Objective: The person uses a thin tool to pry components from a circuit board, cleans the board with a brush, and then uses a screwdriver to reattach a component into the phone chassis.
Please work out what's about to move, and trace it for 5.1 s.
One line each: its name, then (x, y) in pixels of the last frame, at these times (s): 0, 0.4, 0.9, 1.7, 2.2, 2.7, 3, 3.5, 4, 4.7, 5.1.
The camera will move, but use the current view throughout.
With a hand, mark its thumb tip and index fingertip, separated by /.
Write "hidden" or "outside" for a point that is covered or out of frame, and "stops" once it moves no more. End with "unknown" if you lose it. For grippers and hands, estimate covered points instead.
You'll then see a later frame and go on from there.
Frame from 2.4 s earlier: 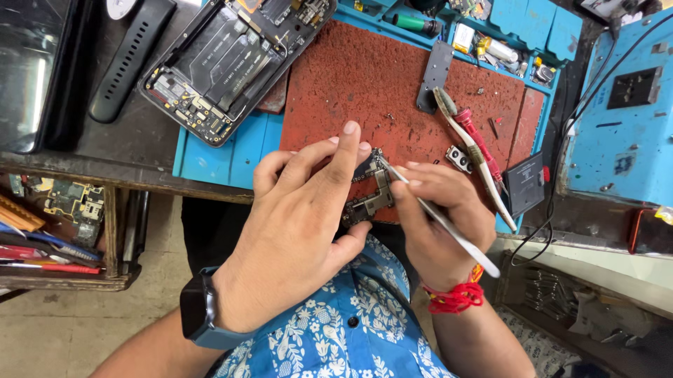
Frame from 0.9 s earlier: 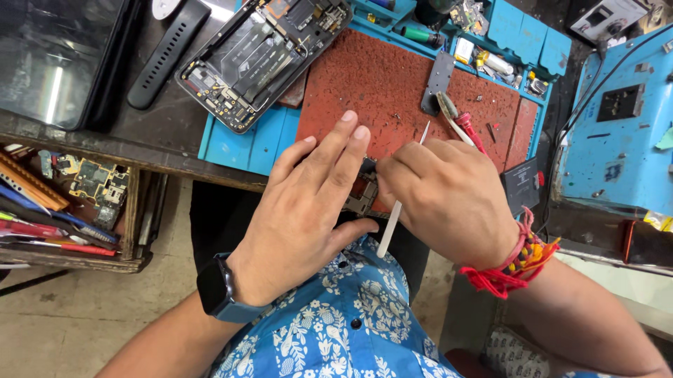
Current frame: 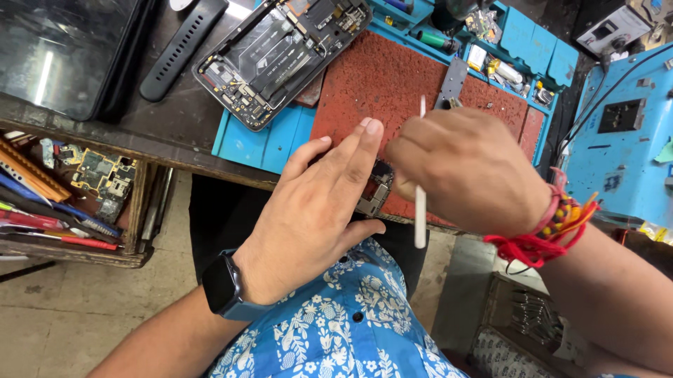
metal tweezers: (422, 178) (486, 198) (449, 218) (437, 226) (440, 224) (442, 224) stops
left hand: (375, 234)/(375, 126) (380, 235)/(381, 129) (385, 232)/(386, 133) stops
right hand: (401, 180)/(407, 161) (468, 182)/(471, 180) (418, 205)/(442, 210) (408, 200)/(432, 214) (411, 203)/(439, 215) (411, 205)/(438, 217) (419, 200)/(445, 212) (412, 205)/(438, 217) stops

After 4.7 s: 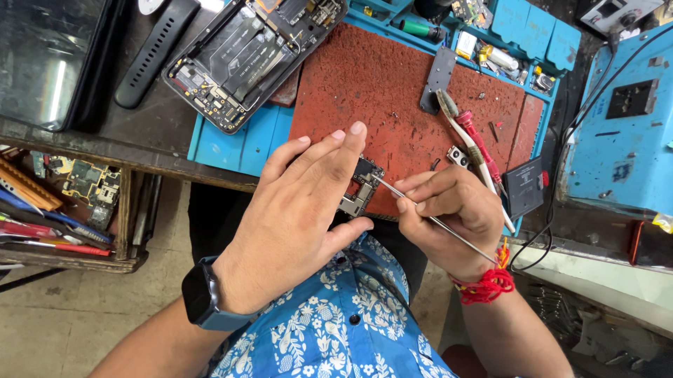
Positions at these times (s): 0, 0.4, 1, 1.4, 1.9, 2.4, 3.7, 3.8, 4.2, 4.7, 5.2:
metal tweezers: (434, 218) (435, 217) (429, 220) (429, 219) (425, 216) (428, 219) (435, 214) (436, 214) (546, 237) (532, 150) (538, 155)
phone circuit board: (360, 186) (359, 186) (358, 187) (359, 187) (359, 186) (360, 187) (360, 186) (359, 186) (365, 193) (381, 193) (372, 191)
right hand: (399, 198)/(429, 211) (397, 196)/(428, 211) (395, 203)/(423, 214) (395, 202)/(423, 215) (393, 201)/(420, 209) (395, 202)/(425, 213) (400, 197)/(427, 209) (402, 197)/(429, 210) (569, 195)/(548, 191) (519, 146)/(537, 137) (399, 184)/(398, 172)

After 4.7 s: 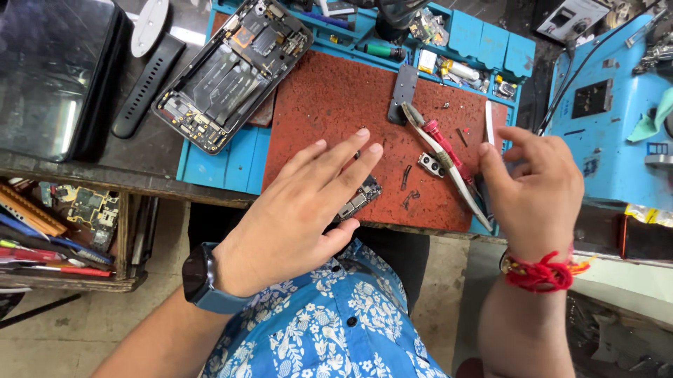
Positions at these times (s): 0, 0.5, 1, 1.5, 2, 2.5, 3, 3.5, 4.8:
phone circuit board: (356, 195) (349, 195) (352, 193) (352, 178) (348, 171) stops
white toothbrush: (447, 163) (447, 163) (444, 161) (454, 154) (385, 228) (380, 211) (395, 227) (380, 206) (384, 211)
left hand: (354, 224)/(377, 145) (350, 222)/(370, 142) (349, 224)/(373, 144) (338, 205)/(356, 132) (341, 196)/(336, 114) (339, 200)/(338, 115) (340, 198)/(342, 116) (339, 199)/(340, 118) (334, 199)/(347, 119)
right hand: (487, 146)/(502, 136) (376, 188)/(374, 177) (445, 166)/(456, 159) (459, 173)/(468, 156) (398, 267)/(388, 225) (386, 248)/(375, 204) (405, 259)/(389, 214) (392, 243)/(377, 201) (395, 249)/(378, 207)

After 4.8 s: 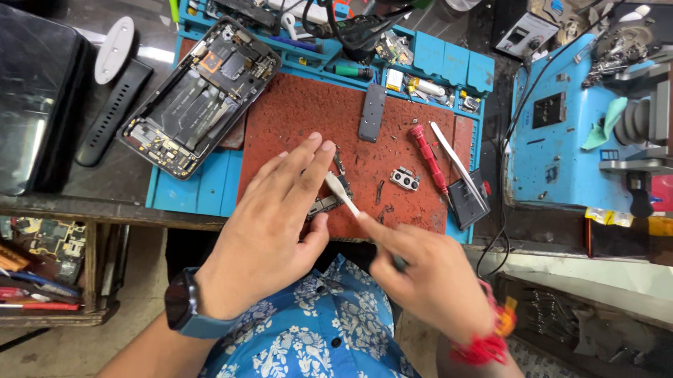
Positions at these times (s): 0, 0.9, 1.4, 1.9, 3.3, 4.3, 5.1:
phone circuit board: (329, 190) (339, 199) (341, 202) (354, 206) (347, 202) (363, 231) (425, 187)
white toothbrush: (368, 226) (379, 235) (378, 233) (389, 244) (387, 240) (506, 141) (506, 141)
open phone chassis: (200, 99) (200, 99) (200, 99) (200, 99) (200, 99) (200, 99) (223, 94)
left hand: (320, 217)/(326, 142) (355, 246)/(330, 182) (338, 232)/(327, 177) (332, 244)/(326, 176) (329, 239)/(327, 178) (340, 257)/(335, 188) (249, 141)/(173, 33)
right hand: (382, 262)/(363, 222) (386, 269)/(378, 227) (381, 277)/(372, 233) (395, 281)/(384, 240) (396, 279)/(381, 236) (403, 248)/(412, 188) (412, 204)/(427, 148)

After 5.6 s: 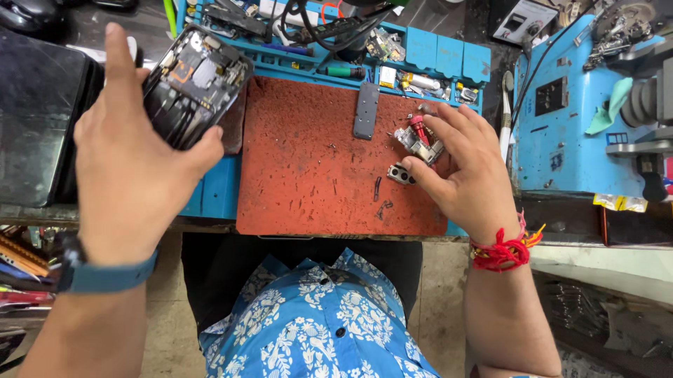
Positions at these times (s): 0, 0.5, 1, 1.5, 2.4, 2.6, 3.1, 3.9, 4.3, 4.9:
metal tweezers: hidden hidden hidden hidden hidden (480, 162) (552, 170) (342, 225) (331, 226) (381, 196)
phone circuit board: (421, 142) (423, 142) (407, 138) stops
open phone chassis: (189, 92) (340, 220) (349, 215) (352, 200) stops
dark gray cover plate: (366, 110) (366, 110) (366, 111) (368, 113) (352, 146) stops
left hand: (216, 138)/(114, 32) (342, 258)/(358, 172) (331, 268)/(332, 172) (312, 248)/(307, 184) (308, 244)/(305, 205) (307, 244)/(306, 205) (306, 240)/(306, 199) stops
right hand: (410, 164)/(426, 120) (403, 156)/(414, 108) (371, 148)/(375, 78) (370, 147)/(372, 78) (432, 142)/(445, 114) (477, 164)/(482, 142) (552, 161)/(548, 145) (313, 209)/(329, 214) (305, 207)/(317, 213) (345, 184)/(364, 188)

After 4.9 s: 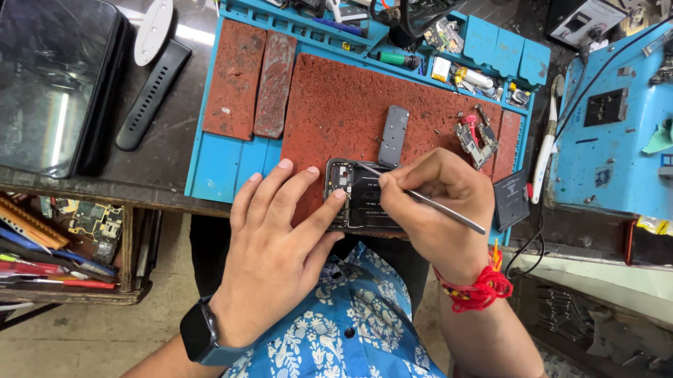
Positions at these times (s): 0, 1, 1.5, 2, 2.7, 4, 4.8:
metal tweezers: (423, 198) (376, 274) (367, 294) (395, 281) (405, 283) (448, 151) (382, 213)
dark gray cover plate: (393, 136) (393, 136) (393, 136) (393, 136) (393, 136) (391, 140) (336, 199)
left hand: (336, 237)/(341, 193) (329, 243)/(335, 191) (327, 242)/(335, 192) (331, 246)/(335, 191) (333, 249)/(336, 192) (333, 247)/(334, 189) (331, 245)/(325, 164)
right hand: (383, 181)/(404, 188) (345, 249)/(365, 260) (338, 264)/(356, 279) (359, 259)/(382, 270) (369, 266)/(391, 273) (391, 177)/(400, 104) (346, 238)/(345, 181)

